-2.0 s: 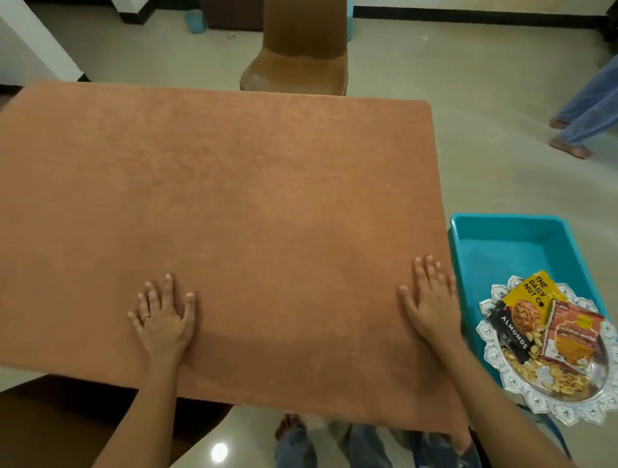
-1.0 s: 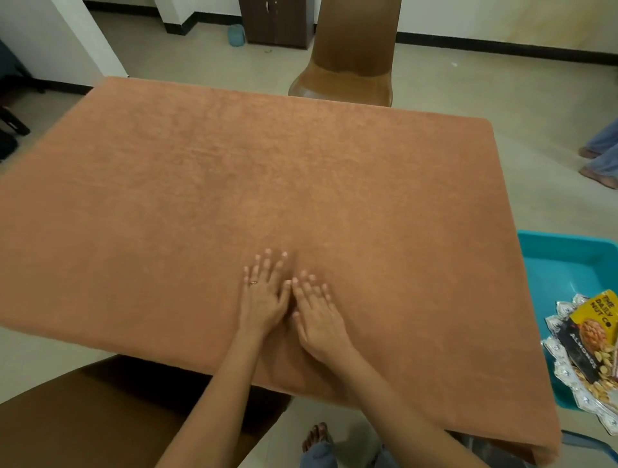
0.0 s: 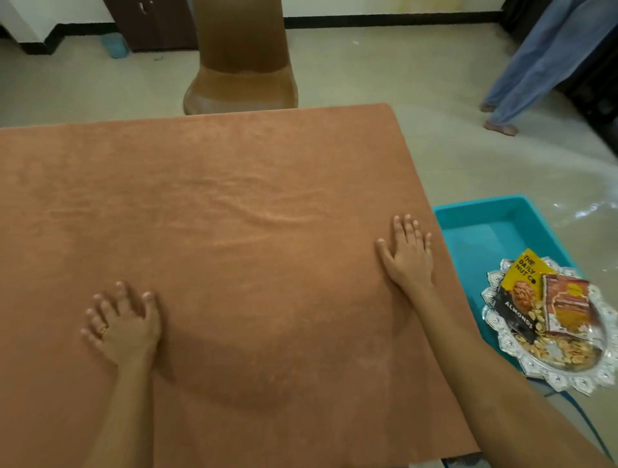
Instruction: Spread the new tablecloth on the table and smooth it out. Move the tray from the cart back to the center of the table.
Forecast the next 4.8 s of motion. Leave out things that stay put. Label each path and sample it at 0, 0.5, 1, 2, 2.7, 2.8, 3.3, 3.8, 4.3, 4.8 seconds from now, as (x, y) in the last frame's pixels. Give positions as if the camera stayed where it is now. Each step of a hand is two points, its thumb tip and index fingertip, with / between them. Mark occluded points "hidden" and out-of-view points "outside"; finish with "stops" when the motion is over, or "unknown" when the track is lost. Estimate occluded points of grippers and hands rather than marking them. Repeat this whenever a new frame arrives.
ornate silver pedestal tray: (550, 323) (550, 323) (550, 323) (529, 322) (565, 292) (559, 270) (392, 220) (158, 246) (92, 256) (88, 262)
left hand: (150, 296)/(122, 289) (350, 258)/(323, 238) (396, 214)/(365, 196) (496, 306)/(489, 288) (520, 275)/(515, 261) (516, 259)/(508, 245) (319, 241)/(311, 219) (33, 299)/(25, 283) outside (262, 223)/(260, 203)
right hand: (382, 241)/(400, 220) (414, 293)/(427, 266) (431, 312)/(447, 283) (600, 352)/outside outside outside (475, 239)/(499, 207) (214, 248)/(225, 213) (104, 239)/(139, 210) (263, 205)/(259, 185)

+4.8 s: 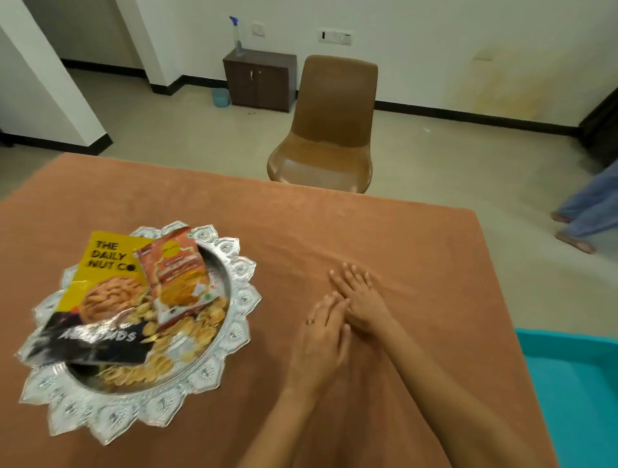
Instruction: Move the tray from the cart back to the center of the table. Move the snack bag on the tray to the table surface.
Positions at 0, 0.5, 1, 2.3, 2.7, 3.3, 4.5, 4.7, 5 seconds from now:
yellow and black almond bag: (104, 299) (104, 299) (104, 299) (104, 299) (104, 299) (104, 299) (94, 283) (65, 258) (67, 252)
small orange snack packet: (177, 276) (177, 276) (177, 276) (177, 276) (177, 276) (177, 276) (178, 263) (174, 227) (162, 243)
left hand: (342, 325)/(343, 301) (330, 290)/(316, 265) (333, 291)/(317, 263) outside/(311, 429) outside outside/(64, 440) (48, 311)/(28, 299) (17, 300)/outside (28, 297)/outside
right hand: (338, 295)/(334, 269) (378, 245)/(380, 230) (462, 242)/(480, 236) outside/(461, 433) outside (296, 430)/(314, 393) (191, 278)/(186, 268) (174, 263)/(178, 244) (162, 281)/(168, 261)

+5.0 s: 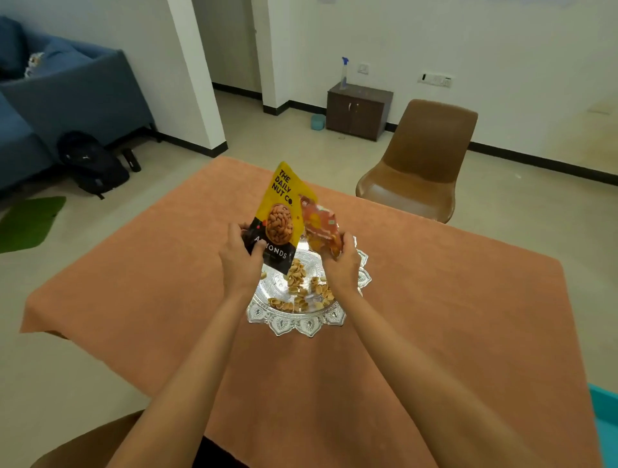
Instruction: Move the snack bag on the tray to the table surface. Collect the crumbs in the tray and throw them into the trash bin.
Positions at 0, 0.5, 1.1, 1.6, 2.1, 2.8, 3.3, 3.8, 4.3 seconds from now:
yellow and black almond bag: (278, 221) (393, 226) (425, 327) (421, 323) stops
small orange snack packet: (322, 228) (470, 273) (490, 355) stops
large handful of snack crumbs: (301, 289) (301, 289) (301, 289) (301, 289) (301, 289) (274, 276) (294, 290) (290, 278) (272, 265)
left hand: (262, 240)/(251, 231) (382, 253)/(366, 236) (421, 348)/(415, 328) (392, 294)/(383, 279) (272, 285)/(266, 279) (250, 278)/(257, 271) (256, 254)/(270, 247) (281, 250)/(291, 246) (261, 249)/(267, 246)
right hand: (318, 251)/(324, 239) (464, 290)/(472, 279) (485, 358)/(507, 346) (426, 290)/(424, 274) (313, 281)/(320, 276) (258, 289)/(265, 282) (282, 248)/(283, 261) (277, 244)/(271, 247) (301, 291)/(302, 254)

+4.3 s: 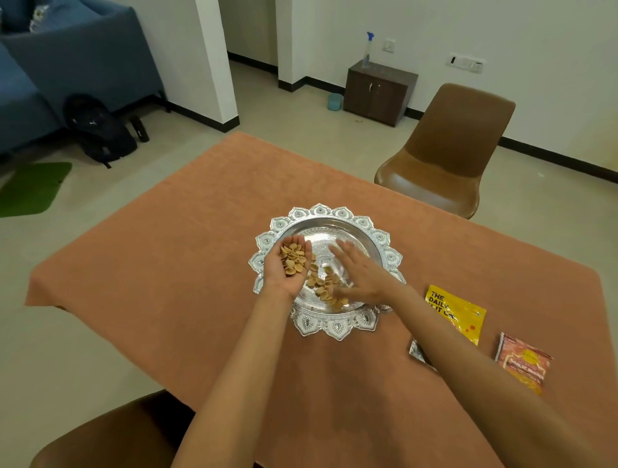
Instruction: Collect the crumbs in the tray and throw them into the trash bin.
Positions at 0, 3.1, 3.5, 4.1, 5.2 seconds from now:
large handful of snack crumbs: (294, 258) outside outside outside hidden
left hand: (285, 240)/(293, 238) outside unknown
right hand: (326, 290)/(327, 247) outside outside outside (498, 351)/(490, 342)

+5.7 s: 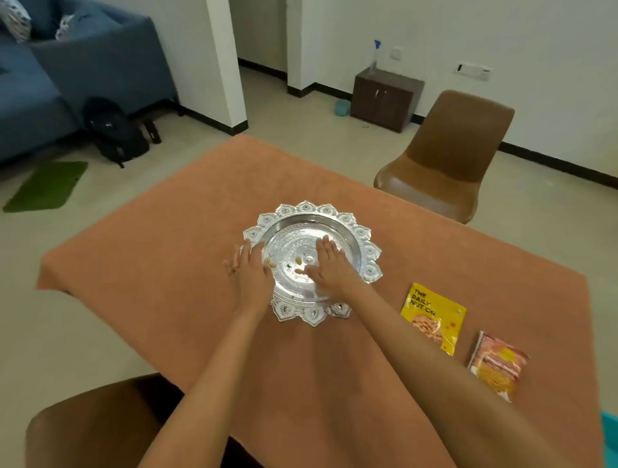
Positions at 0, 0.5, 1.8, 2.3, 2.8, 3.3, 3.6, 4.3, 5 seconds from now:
small handful of snack crumbs: (301, 267) (277, 269) (322, 292) hidden hidden hidden hidden hidden outside
left hand: (262, 267)/(262, 246) (255, 257)/(252, 239) (267, 258)/(272, 248) (327, 288)/(328, 292) (343, 290)/(333, 297) (306, 255)/(305, 261) (324, 271)/(321, 280) outside outside
right hand: (307, 264)/(323, 240) (281, 242)/(285, 230) (317, 250)/(321, 259) (369, 261)/(376, 265) (369, 270)/(373, 276) (373, 271)/(379, 276) (370, 288)/(379, 297) outside outside

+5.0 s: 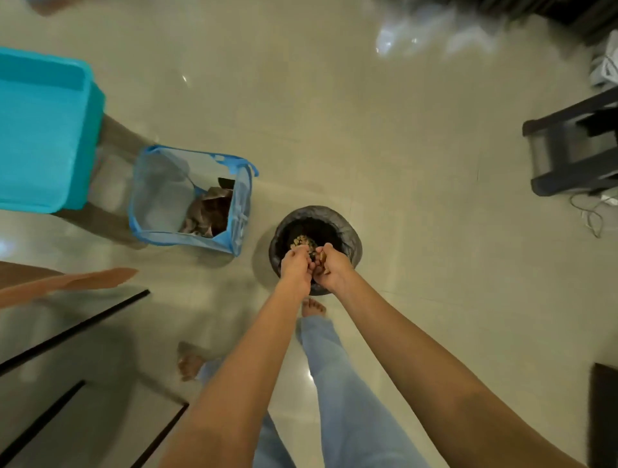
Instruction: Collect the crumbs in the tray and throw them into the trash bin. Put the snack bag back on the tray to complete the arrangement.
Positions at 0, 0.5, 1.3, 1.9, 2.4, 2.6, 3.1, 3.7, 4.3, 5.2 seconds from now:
small handful of snack crumbs: (315, 257) (315, 260) (300, 265) (300, 265) hidden hidden hidden hidden hidden hidden
left hand: (304, 250)/(310, 250) (315, 249)/(316, 243) (313, 233)/(312, 238) (153, 237)/(175, 232) outside outside outside outside unknown
right hand: (323, 247)/(316, 252) (321, 251)/(322, 240) (301, 245)/(316, 235) (177, 202)/(179, 203) outside outside outside outside unknown

